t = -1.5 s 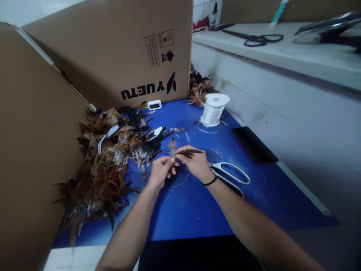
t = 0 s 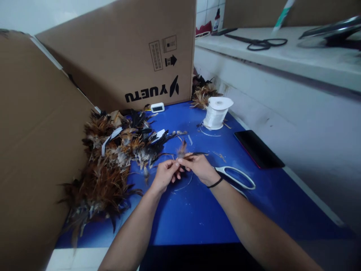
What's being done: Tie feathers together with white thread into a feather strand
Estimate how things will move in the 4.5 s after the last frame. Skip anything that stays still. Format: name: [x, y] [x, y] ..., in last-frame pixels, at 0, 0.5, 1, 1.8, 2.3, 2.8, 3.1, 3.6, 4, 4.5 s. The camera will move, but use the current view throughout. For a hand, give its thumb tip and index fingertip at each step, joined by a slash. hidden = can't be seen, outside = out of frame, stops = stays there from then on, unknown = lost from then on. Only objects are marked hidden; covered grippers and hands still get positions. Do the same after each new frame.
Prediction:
small bunch of brown feathers: [182, 151] [182, 151] [147, 141] [151, 151] [161, 153] [163, 152] [162, 152] [161, 153] [138, 150] [131, 149]
slim black feather: [197, 154] [195, 156] [164, 157] [158, 158] hidden hidden hidden hidden [165, 155] hidden
left hand: [181, 161]/[182, 167] [180, 161]/[181, 168] [149, 153]/[151, 154] [151, 159]/[154, 160] [160, 161]/[163, 164] [162, 161]/[164, 164] [161, 161]/[163, 165] [161, 161]/[162, 165] [143, 156]/[146, 156] [138, 155]/[140, 155]
right hand: [178, 159]/[181, 163] [178, 159]/[182, 164] [173, 167]/[173, 164] [164, 160]/[168, 161] [163, 156]/[166, 155] [165, 156]/[167, 155] [164, 157]/[166, 156] [164, 158]/[165, 155] [172, 156]/[169, 153] [169, 147]/[169, 149]

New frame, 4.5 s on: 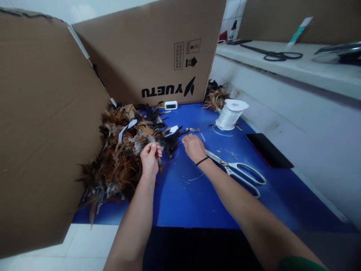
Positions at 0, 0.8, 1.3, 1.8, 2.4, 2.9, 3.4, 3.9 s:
small bunch of brown feathers: [151, 138] [165, 139] [159, 138] [163, 139] [175, 142] stops
reddish-brown feather: hidden [175, 145] [183, 142] [190, 142] [187, 146] [185, 142] [193, 138] [195, 137]
left hand: [157, 143]/[158, 145] [169, 146]/[168, 149] [163, 144]/[162, 146] [165, 145]/[164, 147] [179, 150]/[178, 153] stops
right hand: [184, 141]/[182, 143] [183, 144]/[181, 146] [195, 140]/[192, 142] [198, 139]/[196, 140] [193, 140]/[193, 142] [181, 152]/[180, 152] [189, 143]/[192, 145] [190, 141]/[194, 144]

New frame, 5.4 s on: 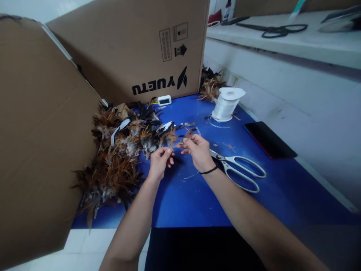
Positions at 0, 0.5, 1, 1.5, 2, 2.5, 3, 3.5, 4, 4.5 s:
small bunch of brown feathers: [170, 140] [172, 141] [175, 142] [175, 141] [174, 140] [173, 141] [173, 140] [159, 137] [136, 137] [141, 136]
left hand: [172, 149]/[172, 152] [172, 149]/[173, 152] [171, 150]/[172, 153] [172, 149]/[173, 152] [173, 149]/[174, 153] [174, 151]/[175, 154] [174, 151]/[175, 154] [163, 145]/[164, 147] [144, 142]/[146, 143] [148, 142]/[150, 143]
right hand: [183, 139]/[187, 140] [181, 140]/[184, 142] [180, 143]/[182, 143] [178, 145]/[179, 143] [176, 146]/[178, 144] [175, 147]/[176, 148] [176, 148]/[175, 149] [176, 150]/[176, 151] [172, 152]/[170, 151] [163, 148]/[162, 149]

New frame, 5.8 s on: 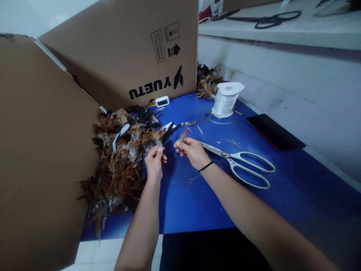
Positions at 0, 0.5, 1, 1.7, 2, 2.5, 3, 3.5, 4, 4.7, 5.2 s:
small bunch of brown feathers: [159, 140] [165, 139] [169, 140] [175, 140] [174, 139] [156, 138] [147, 138] [138, 138] [146, 139] [156, 140] [160, 140]
dark narrow feather: hidden hidden hidden hidden hidden hidden [159, 155] [169, 144] [176, 140] [174, 141] [170, 150]
right hand: [176, 142]/[177, 145] [173, 145]/[175, 149] [172, 146]/[174, 149] [173, 147]/[175, 150] [172, 147]/[174, 151] [172, 150]/[169, 150] [162, 157]/[161, 156] [172, 149]/[173, 148] [174, 148]/[174, 144] [176, 149]/[174, 145] [165, 157]/[169, 159]

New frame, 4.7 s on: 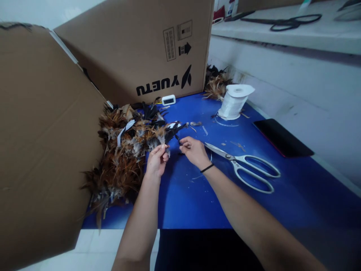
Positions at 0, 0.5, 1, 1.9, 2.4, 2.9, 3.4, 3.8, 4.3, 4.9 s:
small bunch of brown feathers: [161, 136] [165, 137] [169, 135] [179, 136] [183, 137] [183, 137] [166, 136] [134, 135] [136, 135] [168, 140]
dark narrow feather: [178, 139] [174, 147] [182, 138] [192, 139] hidden hidden hidden hidden hidden hidden
dark brown feather: hidden hidden hidden hidden hidden hidden hidden hidden [161, 156] [178, 137]
left hand: [167, 146]/[166, 147] [169, 147]/[169, 148] [169, 145]/[171, 148] [172, 149]/[173, 146] [172, 149]/[173, 146] [170, 150]/[174, 146] [168, 144]/[171, 148] [141, 143]/[144, 146] [142, 142]/[144, 145] [168, 149]/[170, 155]
right hand: [180, 148]/[178, 143] [169, 154]/[172, 156] [177, 143]/[178, 143] [177, 144]/[178, 145] [177, 147]/[178, 147] [176, 147]/[178, 148] [173, 149]/[176, 148] [171, 156]/[169, 156] [163, 159]/[163, 161] [177, 148]/[171, 150]

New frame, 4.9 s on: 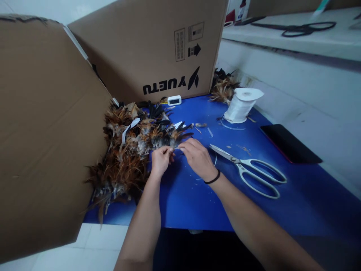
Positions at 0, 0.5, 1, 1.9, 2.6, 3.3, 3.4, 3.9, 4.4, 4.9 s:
small bunch of brown feathers: [174, 139] [176, 140] [176, 137] [172, 137] [182, 140] [183, 141] [183, 140] [172, 136] [141, 137] [127, 138]
dark brown feather: [185, 136] [187, 139] [186, 132] [182, 146] hidden hidden hidden hidden hidden hidden
left hand: [173, 148]/[174, 154] [176, 150]/[177, 154] [178, 148]/[178, 151] [175, 149]/[175, 150] [181, 149]/[181, 154] [182, 150]/[182, 155] [181, 150]/[182, 155] [177, 147]/[177, 150] [153, 140]/[153, 143] [141, 140]/[142, 142]
right hand: [183, 147]/[177, 149] [185, 147]/[180, 146] [186, 152]/[182, 150] [181, 152]/[180, 147] [184, 147]/[185, 148] [184, 148]/[183, 150] [184, 148]/[183, 149] [188, 143]/[186, 144] [189, 147]/[185, 147] [167, 148]/[165, 150]

